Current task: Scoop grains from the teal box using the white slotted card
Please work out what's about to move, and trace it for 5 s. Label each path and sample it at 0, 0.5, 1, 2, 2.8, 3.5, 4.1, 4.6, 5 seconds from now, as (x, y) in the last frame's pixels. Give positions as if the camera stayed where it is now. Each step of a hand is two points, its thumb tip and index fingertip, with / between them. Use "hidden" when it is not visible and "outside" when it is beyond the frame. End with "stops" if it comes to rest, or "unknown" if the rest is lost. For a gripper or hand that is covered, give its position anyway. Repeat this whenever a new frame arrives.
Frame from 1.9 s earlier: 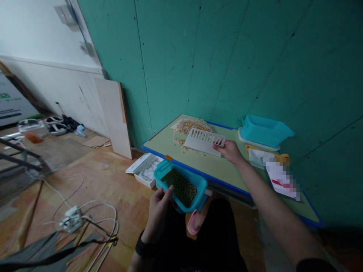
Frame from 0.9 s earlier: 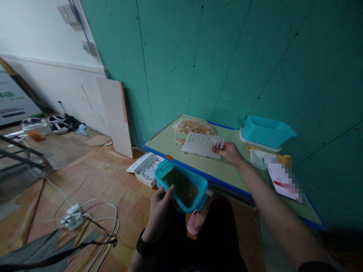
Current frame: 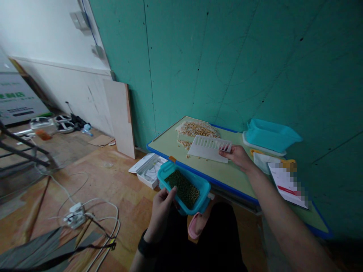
teal plastic box with beans: (184, 187) (184, 188) (184, 187) (178, 185) (170, 179) (168, 183) (183, 189) stops
white slotted card: (210, 149) (212, 152) (222, 159) (208, 155) (182, 165) (200, 131) (211, 143) (210, 144) (208, 145)
left hand: (177, 187)/(175, 199) (177, 187)/(175, 200) (177, 187)/(175, 199) (168, 181)/(167, 191) (161, 173)/(158, 181) (159, 181)/(157, 192) (176, 191)/(175, 203) stops
right hand: (217, 153)/(217, 151) (220, 156)/(220, 155) (230, 164)/(229, 165) (214, 163)/(215, 164) (191, 170)/(189, 168) (204, 137)/(206, 137) (217, 148)/(219, 147) (216, 148)/(218, 147) (215, 150)/(216, 148)

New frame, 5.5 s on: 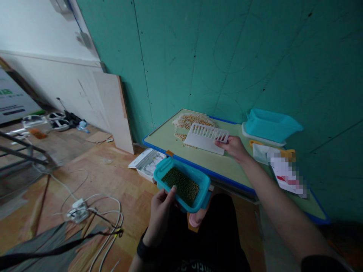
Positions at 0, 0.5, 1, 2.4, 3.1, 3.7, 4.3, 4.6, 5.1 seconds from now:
teal plastic box with beans: (182, 184) (182, 184) (182, 185) (179, 181) (176, 180) (175, 179) (175, 179) stops
white slotted card: (206, 138) (206, 138) (205, 140) (202, 145) (198, 140) (195, 143) (195, 153) (205, 150) (182, 156)
left hand: (174, 188)/(174, 199) (174, 188)/(174, 199) (174, 188)/(174, 199) (171, 180)/(170, 192) (167, 179)/(166, 191) (166, 177)/(165, 189) (167, 177)/(166, 188) (168, 178)/(167, 189) (172, 180)/(171, 192)
right hand: (212, 143)/(214, 141) (213, 143)/(214, 142) (213, 144)/(213, 142) (208, 152)/(208, 153) (204, 145)/(205, 145) (202, 148)/(202, 147) (202, 158)/(204, 159) (213, 154)/(214, 155) (199, 165)/(188, 159)

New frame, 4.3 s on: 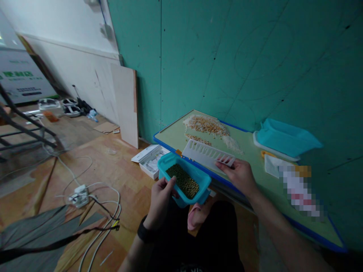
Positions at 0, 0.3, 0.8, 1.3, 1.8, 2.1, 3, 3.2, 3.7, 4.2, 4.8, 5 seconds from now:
white slotted card: (208, 156) (218, 154) (194, 158) (201, 160) (214, 159) (220, 151) (223, 135) (221, 136) (218, 138) (217, 139) stops
left hand: (177, 176)/(173, 187) (177, 177)/(174, 188) (182, 180)/(178, 192) (181, 180)/(177, 192) (180, 180)/(177, 192) (181, 180)/(178, 192) (184, 184)/(182, 194) (187, 184)/(184, 194) stops
right hand: (215, 162)/(215, 163) (226, 160)/(226, 161) (211, 169)/(200, 161) (220, 175)/(207, 163) (232, 173)/(220, 162) (234, 163)/(227, 155) (229, 139)/(230, 139) (228, 141)/(229, 140) (225, 143)/(227, 141) (225, 144)/(225, 142) stops

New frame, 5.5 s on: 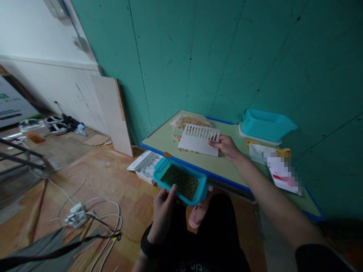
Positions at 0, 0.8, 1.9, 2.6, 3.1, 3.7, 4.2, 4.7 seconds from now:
teal plastic box with beans: (180, 181) (180, 181) (179, 181) (176, 181) (173, 180) (173, 179) (170, 179) (165, 176)
white slotted card: (199, 140) (198, 142) (215, 152) (211, 153) (204, 151) (197, 153) (198, 148) (191, 153)
left hand: (175, 187)/(176, 195) (175, 187)/(175, 197) (175, 185)/(176, 195) (169, 183)/(171, 191) (165, 181)/(166, 191) (164, 179)/(164, 189) (162, 179)/(162, 189) (156, 175)/(155, 185)
right hand: (207, 143)/(208, 141) (206, 145)/(207, 143) (222, 156)/(223, 154) (217, 160)/(218, 160) (210, 156)/(211, 156) (204, 159)/(206, 159) (203, 154)/(206, 154) (197, 156)/(199, 156)

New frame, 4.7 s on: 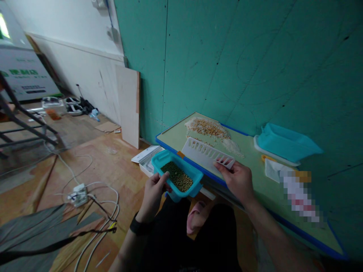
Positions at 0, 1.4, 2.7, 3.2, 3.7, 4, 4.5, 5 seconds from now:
teal plastic box with beans: (178, 175) (180, 181) (198, 188) (199, 187) (198, 189) stops
white slotted card: (208, 157) (183, 161) (239, 153) (229, 137) (227, 142) (225, 143) (222, 144) (221, 145)
left hand: (170, 172)/(167, 182) (171, 177)/(167, 186) (190, 186)/(185, 197) (193, 188)/(192, 200) (190, 192)/(187, 203) stops
right hand: (215, 162)/(215, 162) (202, 174)/(187, 163) (246, 163)/(243, 161) (234, 143)/(235, 142) (232, 145)/(234, 144) (231, 146)/(232, 145) stops

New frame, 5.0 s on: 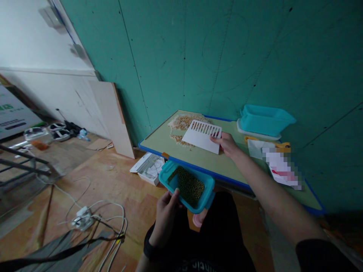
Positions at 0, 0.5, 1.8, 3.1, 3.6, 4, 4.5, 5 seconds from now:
teal plastic box with beans: (187, 186) (187, 185) (187, 186) (186, 185) (184, 182) (178, 180) stops
white slotted card: (202, 137) (200, 138) (206, 141) (208, 147) (204, 157) (201, 145) (194, 145) (190, 146)
left hand: (178, 190)/(179, 200) (178, 190)/(179, 200) (178, 190)/(179, 199) (177, 187)/(179, 195) (175, 181)/(176, 190) (169, 179)/(170, 186) stops
right hand: (209, 138)/(211, 136) (207, 140)/(209, 137) (214, 143)/(215, 140) (217, 149)/(218, 147) (211, 158)/(213, 155) (206, 147)/(210, 144) (199, 147)/(203, 145) (195, 147)/(199, 144)

